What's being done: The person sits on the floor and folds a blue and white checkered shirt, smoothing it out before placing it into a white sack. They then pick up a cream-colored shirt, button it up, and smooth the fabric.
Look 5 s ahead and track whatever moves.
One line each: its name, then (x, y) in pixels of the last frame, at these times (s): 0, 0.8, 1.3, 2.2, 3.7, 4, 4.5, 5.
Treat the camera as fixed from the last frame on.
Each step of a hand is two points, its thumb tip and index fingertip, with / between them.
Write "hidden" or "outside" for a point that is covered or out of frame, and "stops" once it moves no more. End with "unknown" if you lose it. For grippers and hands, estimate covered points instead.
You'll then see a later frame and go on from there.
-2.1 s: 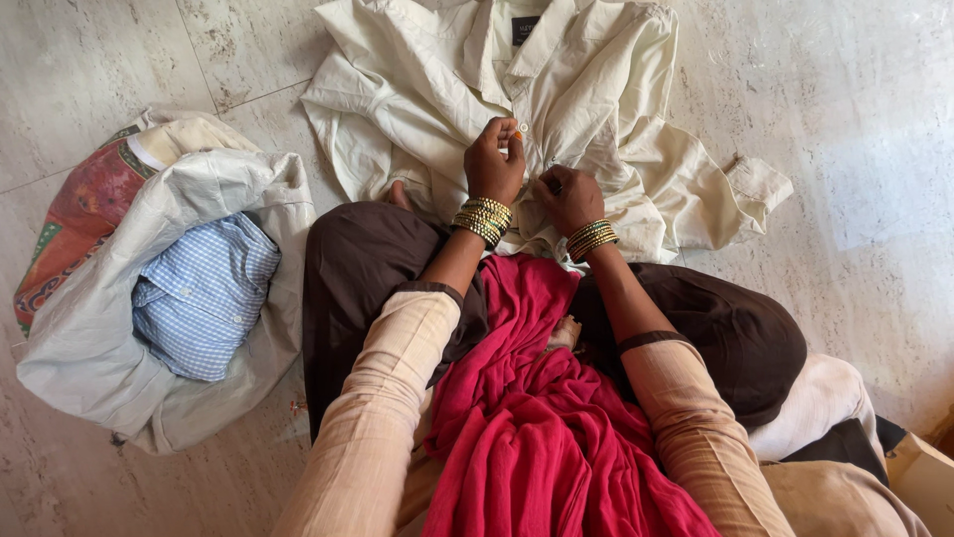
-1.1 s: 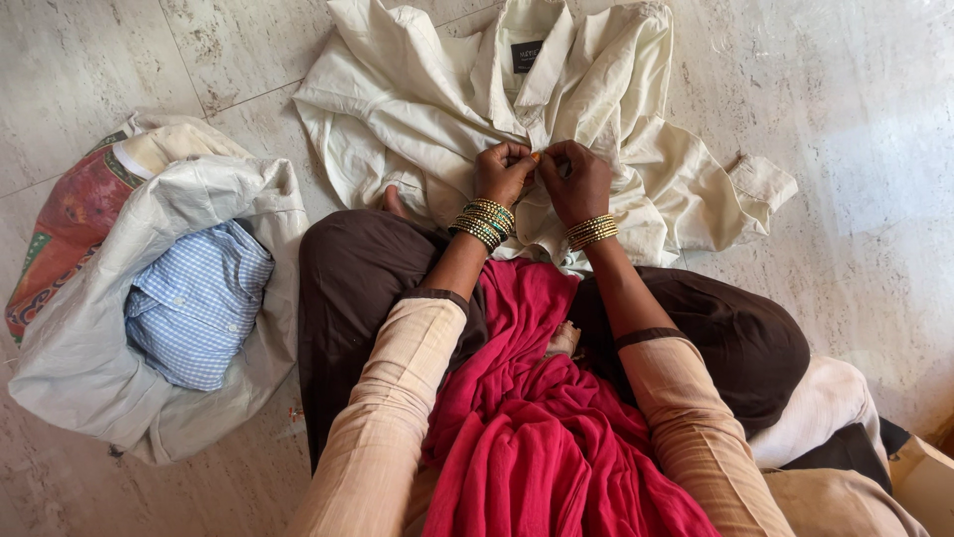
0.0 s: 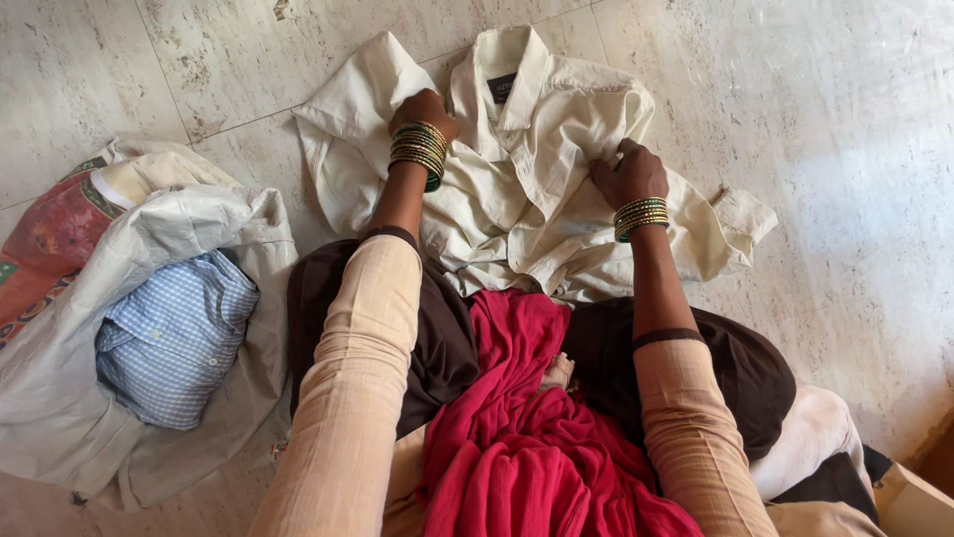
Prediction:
cream button-up shirt: (525, 176) (532, 112) (545, 116) (549, 116) (540, 135) (538, 130) (537, 152) (547, 178)
left hand: (452, 121)/(439, 115) (480, 121)/(442, 64) (509, 243)/(500, 194) (537, 244)/(538, 241) (527, 170)/(504, 145) (499, 134)/(481, 70) (494, 171)/(499, 167) (476, 73)/(445, 18)
right hand: (596, 158)/(618, 152) (643, 156)/(672, 129) (640, 239)/(653, 239) (574, 247)/(582, 230) (620, 191)/(636, 175) (611, 163)/(657, 130) (641, 195)/(633, 189) (662, 133)/(680, 106)

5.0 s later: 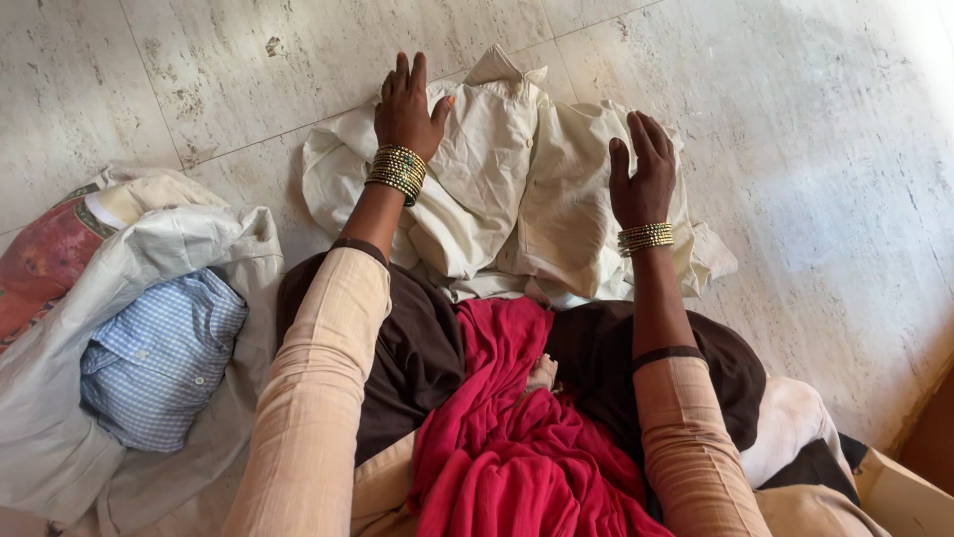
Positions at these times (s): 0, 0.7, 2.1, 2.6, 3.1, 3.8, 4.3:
cream button-up shirt: (519, 186) (522, 194) (517, 139) (509, 134) (514, 121) (521, 131) (527, 147)
left hand: (448, 96)/(418, 49) (458, 125)/(451, 113) (488, 133)/(459, 85) (494, 144)/(455, 96) (525, 171)/(490, 114) (541, 293)/(544, 281) (498, 239)/(499, 233)
right hand: (617, 139)/(630, 115) (594, 140)/(595, 136) (566, 129)/(573, 102) (534, 151)/(562, 113) (536, 147)/(558, 108) (567, 259)/(574, 254) (559, 245)/(563, 224)

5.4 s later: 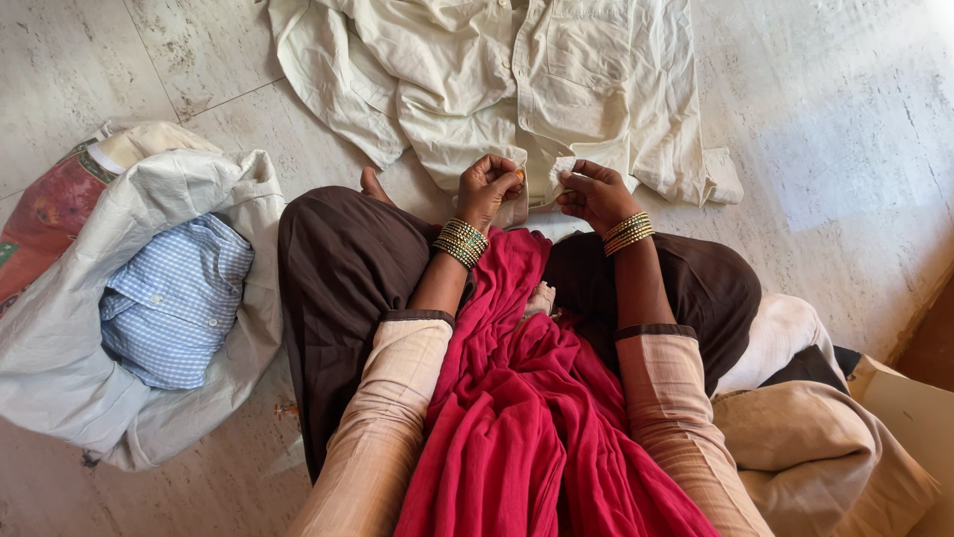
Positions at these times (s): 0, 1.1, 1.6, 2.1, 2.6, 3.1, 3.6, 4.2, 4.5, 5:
left hand: (518, 173)/(513, 170) (518, 206)/(527, 190) (513, 168)/(513, 166) (514, 172)/(517, 163) (515, 168)/(511, 166) (519, 174)/(516, 170) (516, 176)/(518, 169) (512, 170)/(516, 161) (517, 176)/(513, 163) (514, 173)/(512, 169)
right hand: (564, 178)/(560, 173) (552, 174)/(556, 170) (561, 171)/(564, 175) (560, 169)/(563, 172) (556, 170)/(559, 170) (531, 177)/(537, 176) (532, 181)/(532, 176) (520, 183)/(525, 171) (523, 179)/(521, 175) (529, 177)/(528, 174)

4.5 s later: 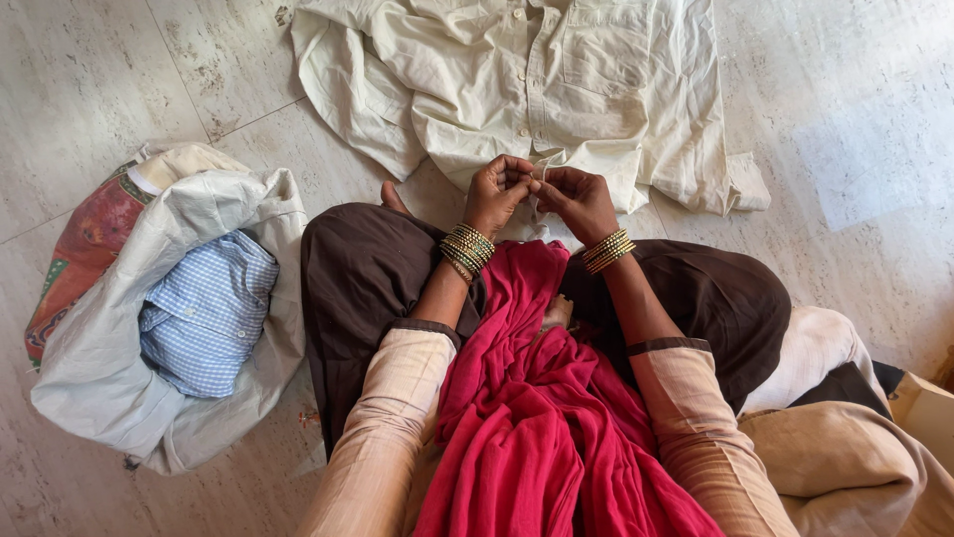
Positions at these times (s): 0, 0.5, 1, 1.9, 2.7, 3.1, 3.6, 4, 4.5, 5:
cream button-up shirt: (531, 90) (530, 88) (530, 90) (531, 88) (540, 104) (537, 103) (530, 111) (533, 103) stops
left hand: (534, 183)/(530, 170) (532, 180)/(530, 176) (532, 178)/(529, 176) (531, 181)/(527, 174) (540, 253)/(543, 248) (521, 206)/(519, 202) (523, 193)/(518, 181) (533, 186)/(529, 184) (535, 185)/(535, 180) (533, 182)/(528, 175)
right hand: (540, 186)/(538, 182) (547, 183)/(545, 180) (545, 183)/(545, 183) (541, 190)/(543, 182) (579, 181)/(581, 171) (559, 203)/(564, 188) (552, 201)/(558, 199) (549, 189)/(556, 185) (551, 179)/(544, 181) (544, 188)/(543, 188)

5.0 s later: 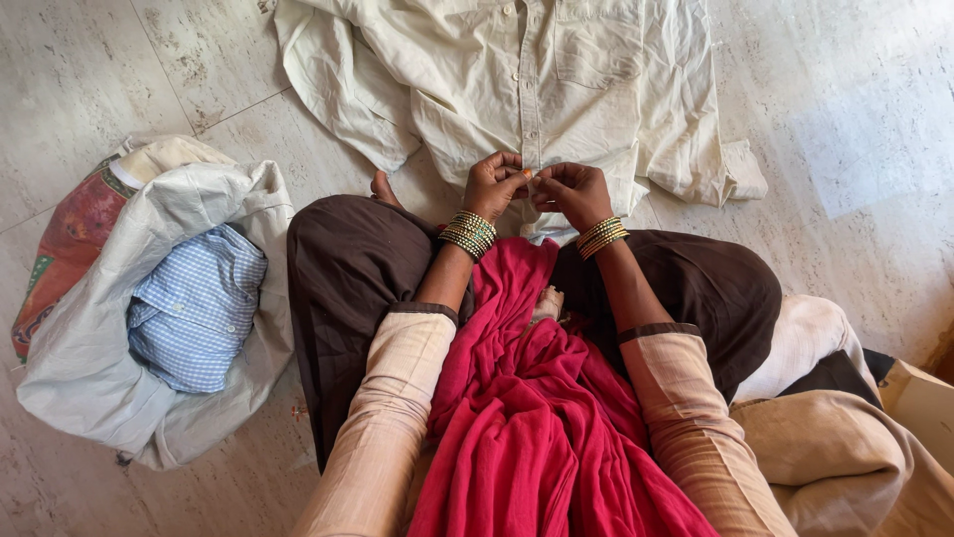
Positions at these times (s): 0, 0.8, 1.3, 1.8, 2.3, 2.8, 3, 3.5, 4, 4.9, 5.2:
cream button-up shirt: (528, 90) (534, 89) (530, 100) (530, 101) (532, 102) (527, 101) (525, 101) (523, 100) (529, 106) (543, 112) (540, 115)
left hand: (529, 172)/(523, 164) (544, 207)/(537, 198) (526, 156)/(526, 145) (532, 155)/(528, 153) (532, 158)/(532, 155) (525, 150)/(524, 147) (526, 149)/(525, 146) (527, 148)/(525, 145) (537, 175)/(532, 170) (539, 149)/(542, 138) (546, 157)/(546, 149)
right hand: (539, 179)/(539, 179) (547, 162)/(552, 151) (547, 157)/(552, 156) (549, 160)/(548, 160) (543, 146)/(545, 150) (536, 153)/(536, 149) (536, 152)/(536, 151) (532, 156)/(535, 154) (552, 140)/(553, 137) (556, 155)/(560, 141) (561, 157)/(568, 154)

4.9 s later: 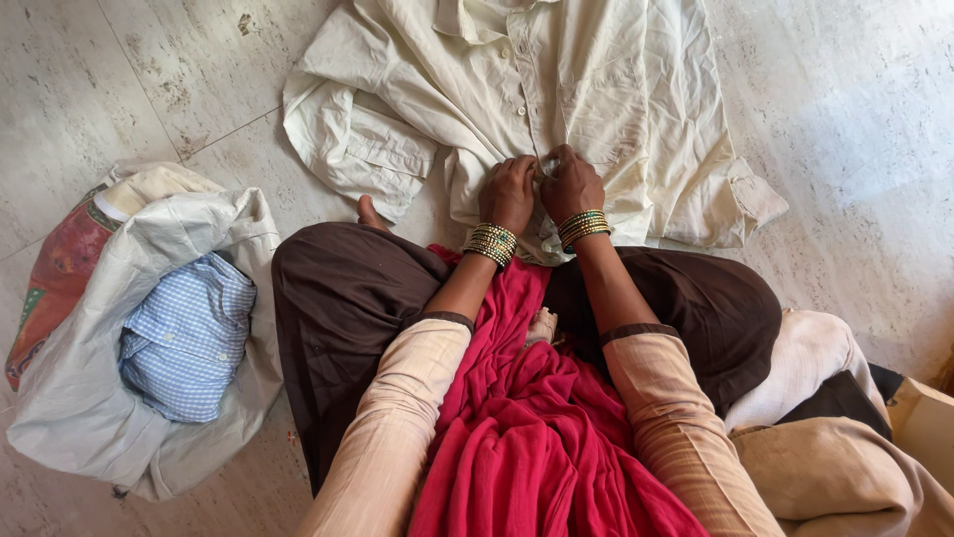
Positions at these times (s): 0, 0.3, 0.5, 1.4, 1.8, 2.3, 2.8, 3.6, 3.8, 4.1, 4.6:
left hand: (530, 169)/(533, 157) (539, 176)/(538, 168) (537, 178)/(537, 164) (535, 172)/(531, 169) (532, 169)/(529, 162) (544, 196)/(536, 183) (536, 191)/(536, 181) (535, 169)/(528, 169) (535, 166)/(526, 167) stops

